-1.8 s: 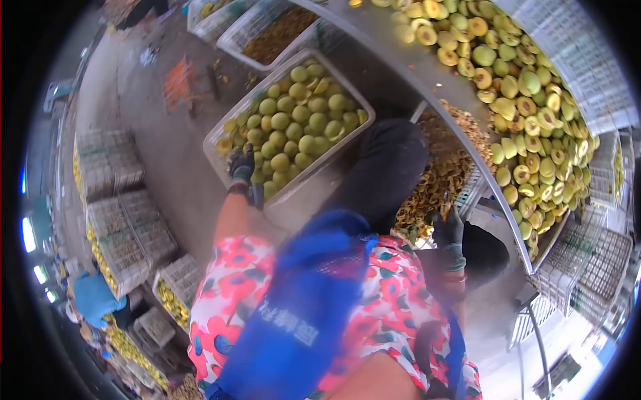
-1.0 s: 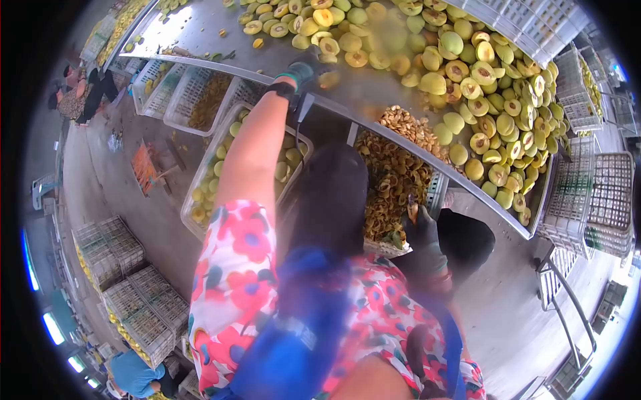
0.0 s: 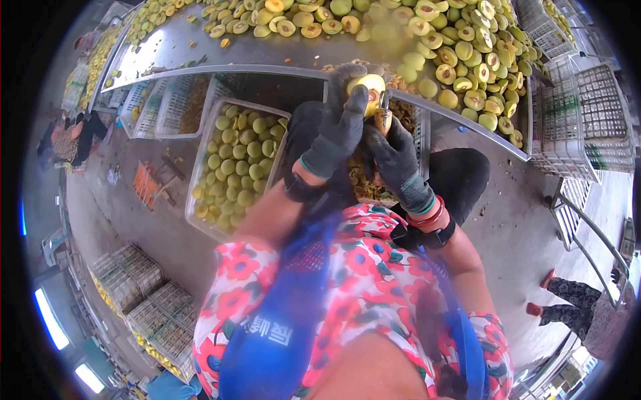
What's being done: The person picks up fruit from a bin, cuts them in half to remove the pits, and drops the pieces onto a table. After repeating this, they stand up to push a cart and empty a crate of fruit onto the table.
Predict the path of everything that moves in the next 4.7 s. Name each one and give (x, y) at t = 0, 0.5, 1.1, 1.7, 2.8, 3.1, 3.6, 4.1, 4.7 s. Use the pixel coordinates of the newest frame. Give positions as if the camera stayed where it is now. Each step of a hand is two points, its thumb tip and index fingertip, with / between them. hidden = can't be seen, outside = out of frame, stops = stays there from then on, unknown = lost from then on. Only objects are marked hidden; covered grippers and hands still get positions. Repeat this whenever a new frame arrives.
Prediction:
wooden-handled pitting knife: (384, 116) (380, 118) (375, 118) (380, 128) (372, 144) (376, 143) (394, 130) (379, 108) (362, 110)
yellow-green fruit half: (368, 92) (370, 93) (370, 95) (355, 86) (224, 218) hidden hidden hidden hidden
yellow fruit half: hidden hidden hidden hidden hidden hidden hidden (326, 35) (342, 87)
left hand: (369, 90)/(365, 72) (368, 94)/(369, 77) (367, 97)/(372, 82) (345, 66)/(357, 66) (236, 219)/(222, 222) (218, 172)/(208, 169) (313, 30)/(299, 32) (329, 40)/(328, 33) (342, 87)/(343, 72)
right hand: (368, 126)/(366, 123) (363, 132)/(362, 128) (366, 132)/(363, 132) (374, 148)/(373, 149) (367, 159)/(371, 151) (371, 154)/(375, 145) (383, 139)/(392, 132) (368, 122)/(371, 117) (349, 122)/(345, 111)

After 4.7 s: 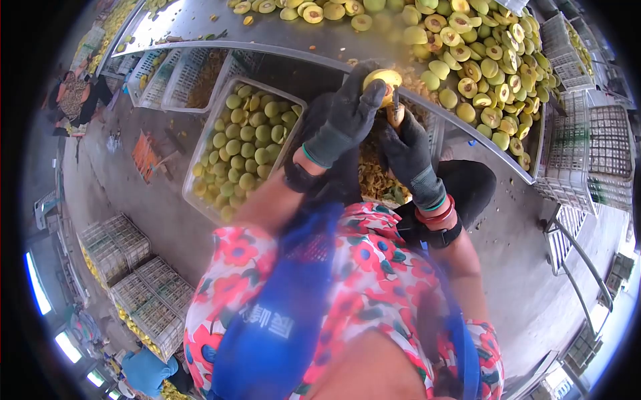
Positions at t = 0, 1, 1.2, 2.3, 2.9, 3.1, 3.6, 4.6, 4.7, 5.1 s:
wooden-handled pitting knife: (396, 112) (393, 125) (396, 136) (375, 138) (404, 139) (399, 141) (410, 124) (415, 116) stops
yellow fruit half: (382, 85) (359, 81) (294, 80) hidden hidden hidden hidden hidden hidden hidden
yellow-green fruit half: hidden hidden hidden hidden (341, 16) (350, 29) (371, 31) (409, 87) stops
left hand: (383, 85)/(384, 70) (349, 74)/(355, 75) (275, 79)/(283, 73) (215, 128)/(206, 127) (340, 23)/(345, 8) (351, 36)/(352, 18) (361, 49)/(367, 23) (410, 86)/(405, 67) (416, 90)/(411, 66) (410, 94)/(410, 76)
right hand: (382, 122)/(377, 109) (386, 146)/(385, 146) (388, 141)/(386, 142) (368, 147)/(371, 148) (395, 148)/(398, 149) (396, 145)/(397, 147) (397, 137)/(405, 130) (400, 121)/(397, 116) (399, 123)/(394, 117) (393, 133)/(391, 122)

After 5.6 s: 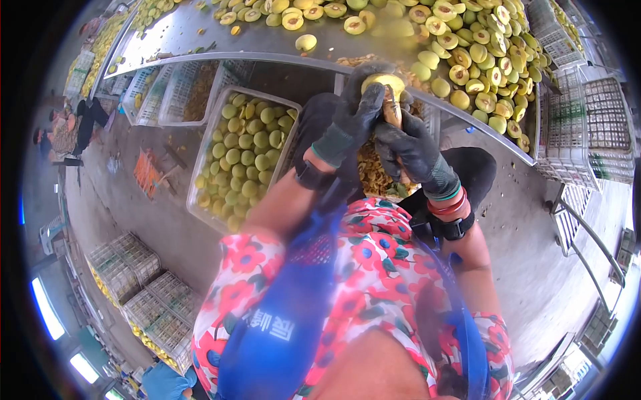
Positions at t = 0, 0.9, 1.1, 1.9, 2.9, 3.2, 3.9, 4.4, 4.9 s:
wooden-handled pitting knife: (392, 110) (391, 122) (397, 125) (369, 133) (398, 119) (369, 104) (372, 134) (389, 141) (408, 141)
yellow-green fruit half: (384, 86) (338, 77) (293, 91) hidden hidden hidden hidden hidden hidden
yellow-green fruit half: (306, 43) (306, 43) (306, 43) (306, 43) (317, 31) (343, 69) (385, 105) (363, 88) hidden
left hand: (387, 89)/(391, 71) (335, 75)/(334, 60) (287, 84)/(290, 75) (224, 183)/(210, 190) (310, 29)/(312, 13) (328, 68)/(336, 45) (362, 73)/(386, 95) (346, 62)/(379, 73) (218, 131)/(212, 131)
right hand: (379, 128)/(376, 124) (383, 130)/(378, 130) (381, 142)/(383, 140) (360, 139)/(363, 141) (385, 134)/(387, 132) (357, 122)/(363, 113) (354, 160)/(353, 150) (383, 162)/(384, 156) (399, 149)/(407, 140)

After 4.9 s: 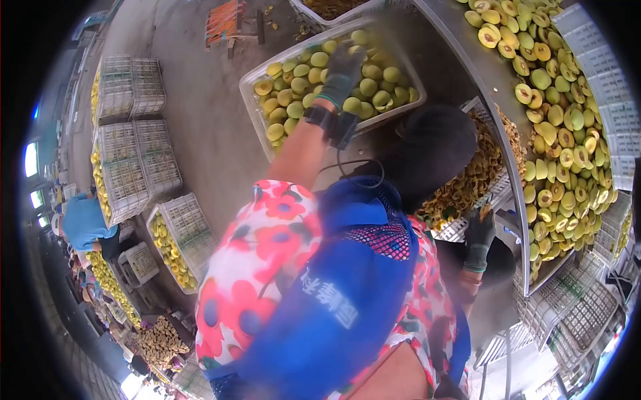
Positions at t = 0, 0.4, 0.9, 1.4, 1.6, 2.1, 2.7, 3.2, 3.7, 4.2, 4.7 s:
wooden-handled pitting knife: (485, 211) (472, 208) (478, 197) (483, 198) (485, 198) (489, 199) (499, 219) (562, 241) (531, 235) (525, 238) (517, 242)
blemished yellow fruit half: hidden hidden hidden hidden hidden hidden hidden (564, 231) (562, 230) (555, 232) (552, 227)
left hand: (362, 52)/(353, 45) (297, 77)/(280, 72) (431, 24)/outside outside (485, 0)/outside (530, 68)/(520, 54) (544, 103)/(540, 89) (559, 241)/(577, 219) (569, 236)/(568, 221) (570, 220)/(563, 219) (566, 212)/(559, 219)
right hand: (475, 210)/(483, 208) (463, 207)/(471, 205) (471, 200)/(482, 197) (482, 205)/(501, 193) (480, 201)/(492, 188) (481, 199)/(490, 202) (492, 220)/(499, 220) (555, 238)/(557, 226) (518, 237)/(531, 235) (514, 239)/(526, 235) (508, 246)/(511, 239)

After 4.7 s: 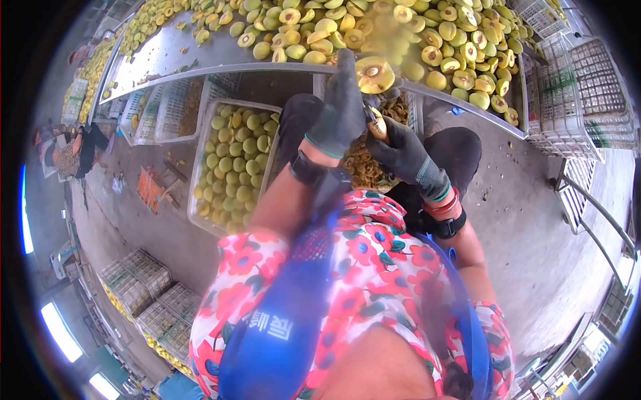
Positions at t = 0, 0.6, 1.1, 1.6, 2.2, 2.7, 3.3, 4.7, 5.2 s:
wooden-handled pitting knife: (376, 124) (387, 112) (373, 127) (393, 107) (379, 118) (380, 134) (383, 136) (387, 126) (351, 88)
blemished yellow fruit half: (374, 75) (371, 77) (364, 74) (381, 82) (379, 92) (379, 115) hidden hidden hidden
yellow fruit half: hidden hidden hidden hidden hidden hidden hidden (284, 56) (304, 57)
left hand: (344, 54)/(383, 59) (378, 80)/(368, 65) (358, 62)/(361, 57) (362, 66)/(386, 68) (359, 65)/(383, 80) (386, 101)/(387, 105) (206, 137)/(203, 131) (287, 58)/(282, 46) (303, 52)/(307, 45)
right hand: (369, 138)/(369, 130) (376, 126)/(380, 108) (365, 146)/(364, 141) (376, 117)/(379, 104) (363, 123)/(362, 115) (375, 151)/(375, 147) (375, 147)/(376, 146) (380, 138)/(386, 132) (341, 109)/(343, 98)

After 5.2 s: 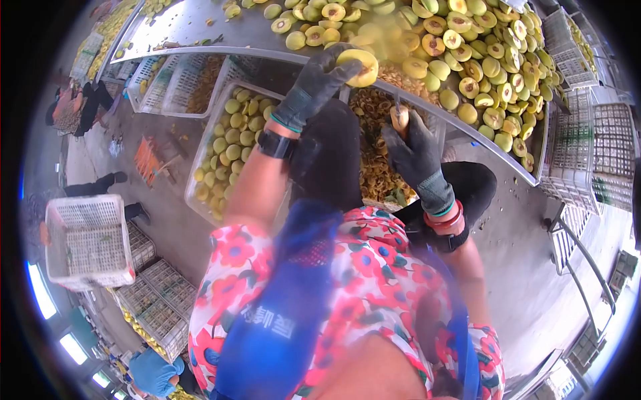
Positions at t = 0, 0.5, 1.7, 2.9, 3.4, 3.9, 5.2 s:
wooden-handled pitting knife: (399, 115) (401, 128) (405, 138) (398, 161) (402, 152) (394, 124) (403, 132)
yellow fruit half: (358, 68) (392, 100) (349, 92) hidden hidden hidden hidden
yellow-green fruit half: hidden hidden hidden hidden hidden (345, 53) (396, 104)
left hand: (360, 64)/(362, 55) (396, 100)/(391, 86) (335, 86)/(347, 82) (208, 167)/(199, 174) (328, 51)/(338, 39) (342, 54)/(345, 43) (390, 104)/(398, 88)
right hand: (384, 135)/(388, 123) (390, 141)/(387, 127) (387, 150)/(389, 143) (391, 169)/(393, 163) (395, 166)/(397, 155) (381, 139)/(384, 132) (384, 142)/(390, 126)

